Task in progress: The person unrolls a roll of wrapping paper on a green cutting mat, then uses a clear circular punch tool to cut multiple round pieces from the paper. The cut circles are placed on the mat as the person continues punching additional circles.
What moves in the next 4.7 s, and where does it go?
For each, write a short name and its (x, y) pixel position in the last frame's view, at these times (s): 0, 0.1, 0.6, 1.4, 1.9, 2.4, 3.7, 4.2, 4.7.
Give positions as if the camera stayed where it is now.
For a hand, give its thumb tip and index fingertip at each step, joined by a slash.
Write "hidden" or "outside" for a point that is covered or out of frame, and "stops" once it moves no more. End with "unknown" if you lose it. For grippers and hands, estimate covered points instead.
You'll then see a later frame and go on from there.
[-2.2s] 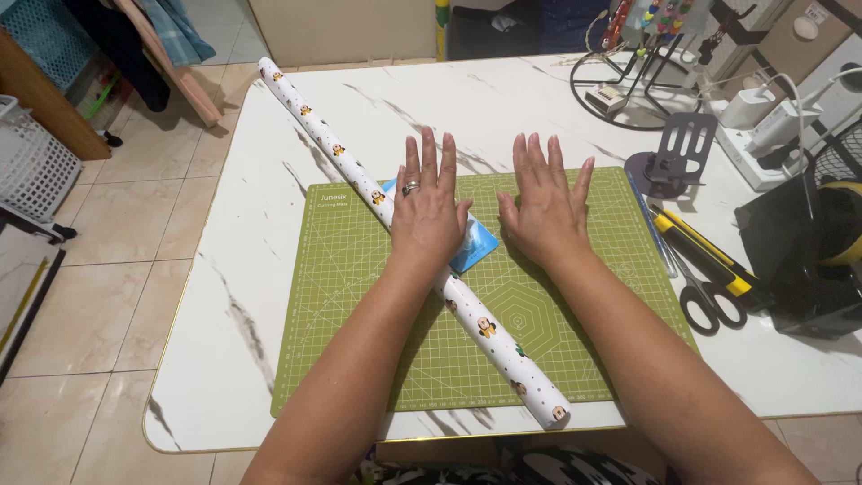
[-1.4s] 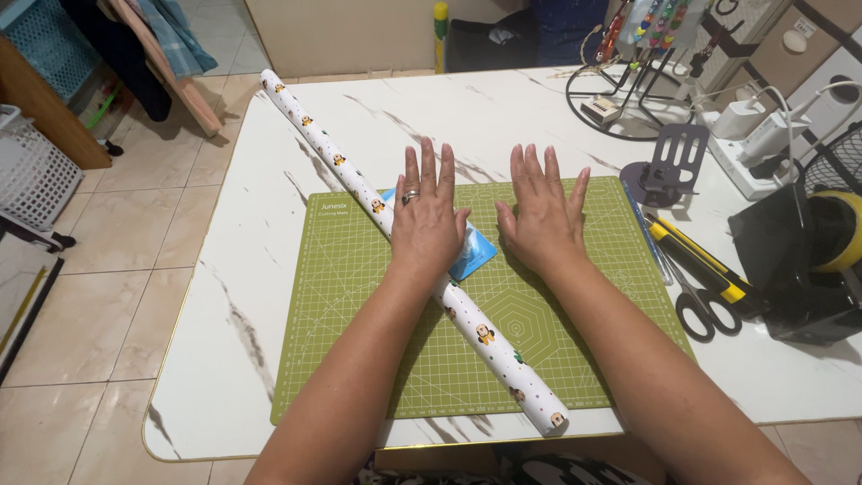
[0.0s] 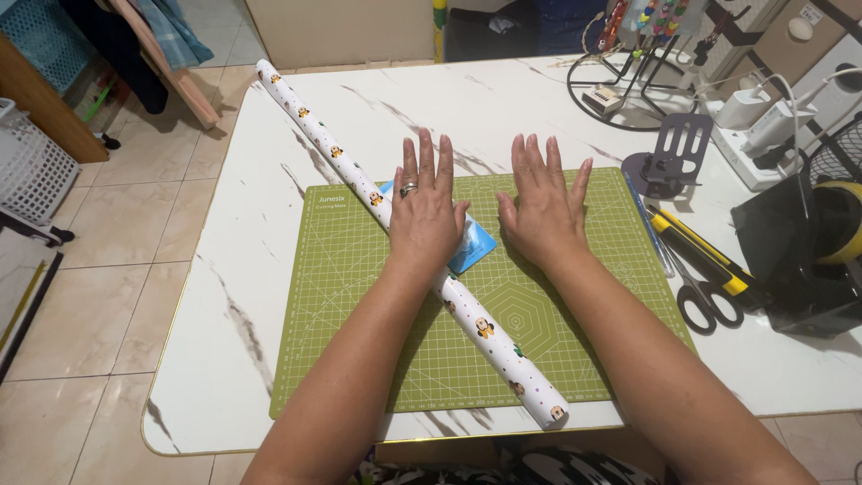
cartoon-print wrapping paper roll: (407, 240) (407, 240) (412, 243) (410, 233) (419, 226) (434, 211) (381, 195) (469, 210) (599, 275)
blue and white backing card: (466, 242) (466, 242) (466, 242) (476, 193) (509, 191) stops
clear plastic blister cover: hidden hidden (446, 221) (480, 191) (509, 189) stops
clear circle cutter arm: hidden hidden (450, 226) (485, 196) (512, 197) stops
clear round cutter base: hidden hidden hidden (460, 178) (480, 178) stops
left hand: (468, 206)/(441, 138) (469, 206)/(442, 139) (416, 185)/(410, 172) (402, 191)/(349, 155) (405, 160)/(352, 138) (404, 149)/(401, 156) (295, 94)/(305, 112) (380, 116)/(385, 123) (420, 124)/(432, 143)
right hand: (500, 199)/(521, 138) (500, 200)/(521, 139) (484, 212)/(480, 174) (503, 217)/(523, 212) (443, 269)/(427, 252) (457, 261)/(447, 236) (451, 280)/(447, 238) (489, 243)/(496, 220) (504, 227)/(508, 211)

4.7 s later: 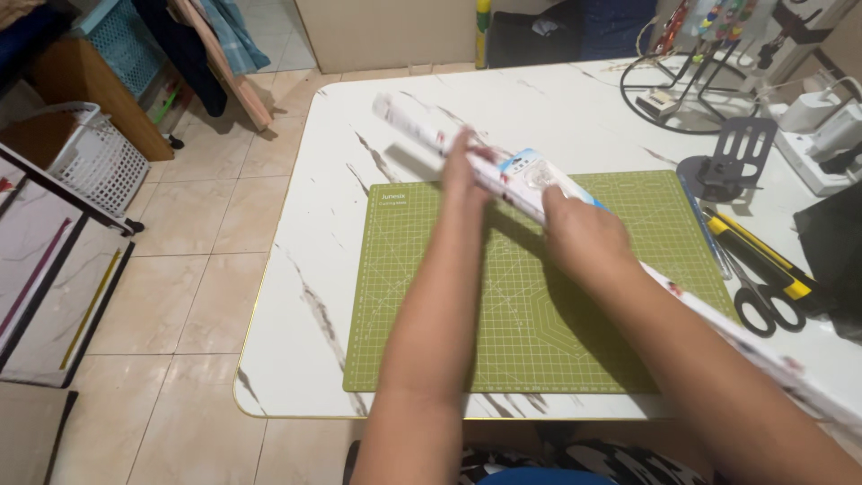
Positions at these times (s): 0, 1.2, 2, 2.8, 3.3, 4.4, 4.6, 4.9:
cartoon-print wrapping paper roll: (652, 278) (739, 237) (680, 210) (356, 241) (352, 213) (436, 198) stops
blue and white backing card: (550, 183) (550, 183) (550, 183) (550, 183) (557, 197) (527, 190) (518, 189) (531, 188)
clear plastic blister cover: (547, 181) (547, 181) (547, 181) (547, 181) (557, 196) (529, 193) (521, 191) (533, 189)
clear circle cutter arm: (558, 199) (558, 199) (558, 199) (558, 199) (560, 200) (542, 207) (527, 197) (537, 193)
clear round cutter base: (536, 175) (536, 175) (536, 175) (536, 175) (542, 182) (518, 177) (491, 176) (496, 181)
left hand: (468, 126)/(479, 144) (589, 65)/(576, 104) (566, 231)/(576, 198) (412, 246)/(424, 206) (367, 220)/(384, 184) (487, 169)/(506, 177) (462, 166)/(476, 174) (472, 176)/(478, 184)
right hand: (554, 227)/(558, 212) (699, 284)/(718, 257) (609, 267)/(622, 232) (460, 249)/(453, 211) (563, 213)/(582, 198) (546, 228)/(566, 212) (564, 215)/(593, 188) (598, 196)/(592, 197)

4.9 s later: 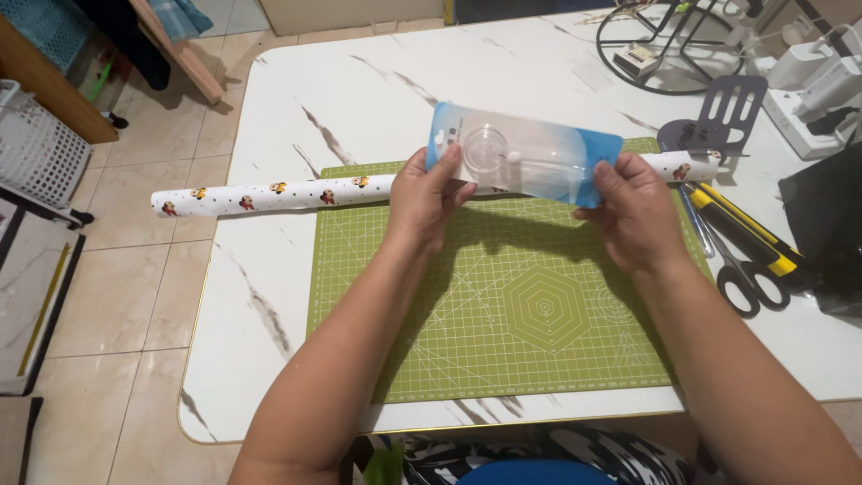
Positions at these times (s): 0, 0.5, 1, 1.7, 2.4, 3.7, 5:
blue and white backing card: (524, 155) (538, 162) (524, 171) (554, 171) (509, 83) (545, 113) (545, 113)
clear plastic blister cover: (527, 156) (541, 164) (537, 179) (649, 136) (753, 101) (537, 155) (599, 99)
clear circle cutter arm: (531, 160) (549, 168) (547, 177) (659, 137) (760, 102) (510, 209) (573, 270)
clear round cutter base: (485, 150) (503, 159) (516, 182) (621, 131) (706, 90) (498, 165) (579, 221)
left hand: (458, 146)/(465, 154) (465, 150)/(469, 165) (490, 165)/(476, 174) (495, 166)/(497, 141) (470, 78)/(468, 69) (463, 154)/(496, 151) (568, 239)/(557, 228)
right hand: (600, 164)/(593, 165) (624, 161)/(619, 167) (664, 142)/(608, 148) (671, 148)/(663, 148) (844, 115)/(844, 121) (589, 192)/(590, 188) (574, 266)/(589, 203)

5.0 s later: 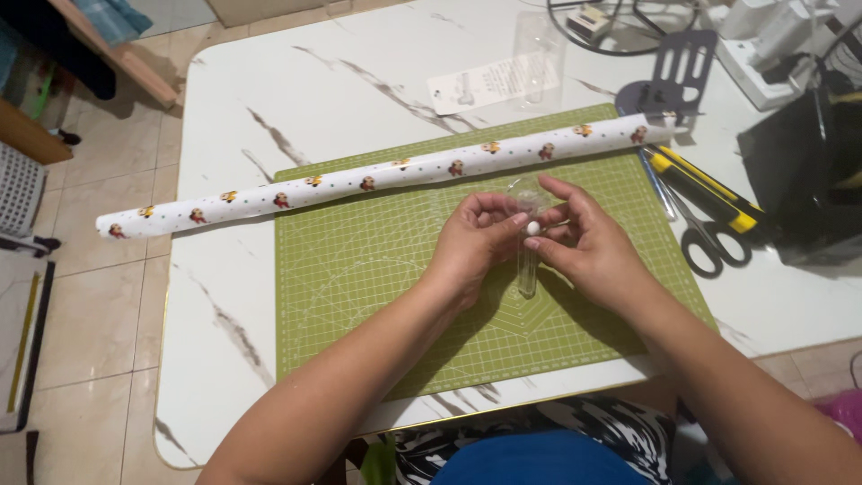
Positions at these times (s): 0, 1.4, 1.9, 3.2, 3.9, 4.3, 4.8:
cartoon-print wrapping paper roll: (391, 175) (391, 175) (391, 175) (329, 188) (283, 198) (281, 198) (287, 176)
clear circle cutter arm: (529, 247) (606, 260) (623, 267) (584, 264) (623, 284) stops
clear round cutter base: (528, 197) (577, 205) (585, 208) hidden hidden (611, 249) (611, 249)
left hand: (521, 216)/(511, 206) (539, 196)/(548, 207) (525, 193)/(522, 202) (387, 186)/(415, 158) (379, 214)/(375, 159) (368, 183)/(380, 163) (357, 139)/(375, 120)
right hand: (529, 243)/(538, 177) (615, 252)/(596, 197) (627, 257)/(599, 208) (576, 271)/(577, 252) (571, 217)/(567, 183) (510, 163)/(496, 138) (508, 124)/(483, 106)

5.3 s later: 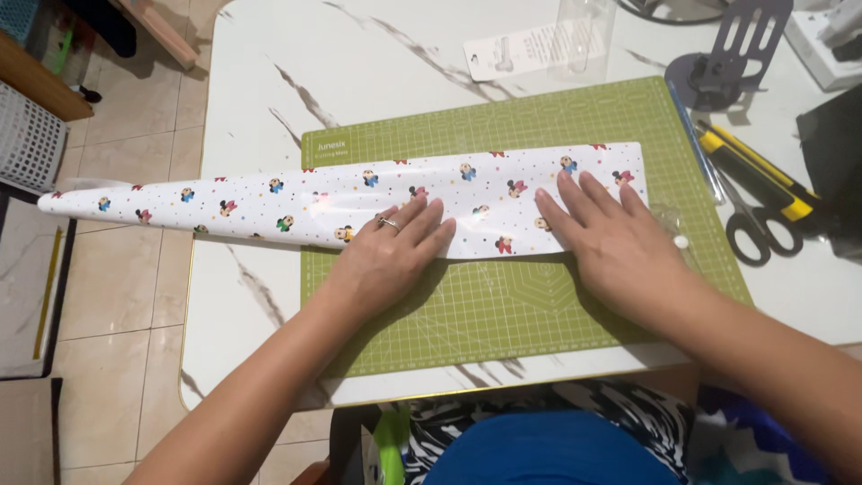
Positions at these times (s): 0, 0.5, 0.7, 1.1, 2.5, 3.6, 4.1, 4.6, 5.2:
cartoon-print wrapping paper roll: (353, 202) (363, 235) (360, 236) (349, 223) (347, 192) (366, 184) (364, 184) (359, 195) (352, 194)
left hand: (434, 251)/(446, 222) (469, 295)/(456, 265) (481, 267)/(462, 262) (487, 222)/(507, 184) (493, 232)/(513, 221) (419, 264)/(432, 227) (377, 261)/(411, 227) (232, 272)/(245, 232) (481, 187)/(491, 139)
right hand: (591, 249)/(545, 191) (559, 309)/(549, 241) (556, 291)/(553, 242) (539, 228)/(540, 176) (506, 163)/(504, 131) (492, 216)/(490, 169) (485, 222)/(487, 171) (482, 225)/(483, 173) (489, 223)/(496, 168)

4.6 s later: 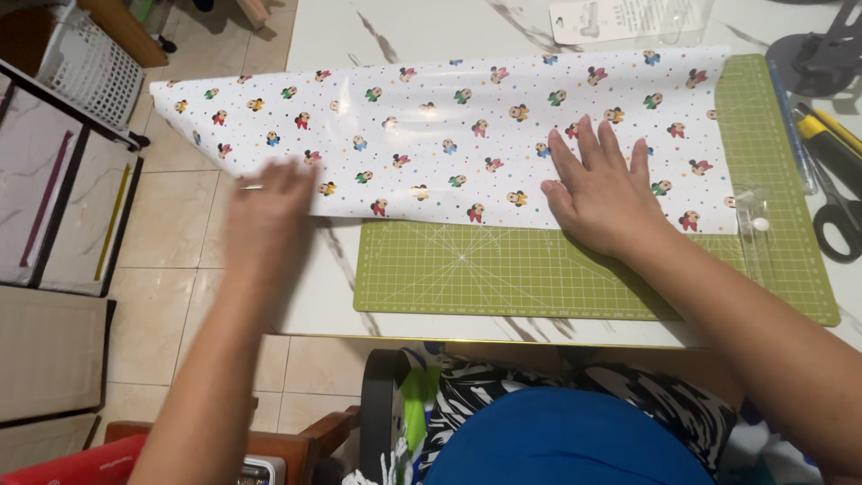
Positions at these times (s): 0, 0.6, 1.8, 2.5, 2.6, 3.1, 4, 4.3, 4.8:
clear circle cutter arm: (756, 238) (756, 238) (821, 227) (757, 229) (759, 233) (791, 244) (803, 229) stops
clear round cutter base: (749, 203) (749, 203) (774, 184) (770, 169) (773, 168) (767, 176) (826, 136) (755, 141) (575, 192)
left hand: (294, 211)/(310, 172) (558, 145)/(577, 94) (553, 183)/(566, 158) (555, 181)/(566, 159) (554, 179)/(565, 158) (552, 181)/(567, 155) (550, 219)/(570, 142) (550, 223)/(569, 129) (554, 226)/(571, 126)
right hand: (548, 188)/(555, 134) (554, 187)/(568, 130) (816, 179)/(826, 159) (726, 200)/(717, 180) (721, 203)/(702, 188) (760, 224)/(749, 207) outside (800, 140)/(838, 139) (587, 185)/(588, 168)

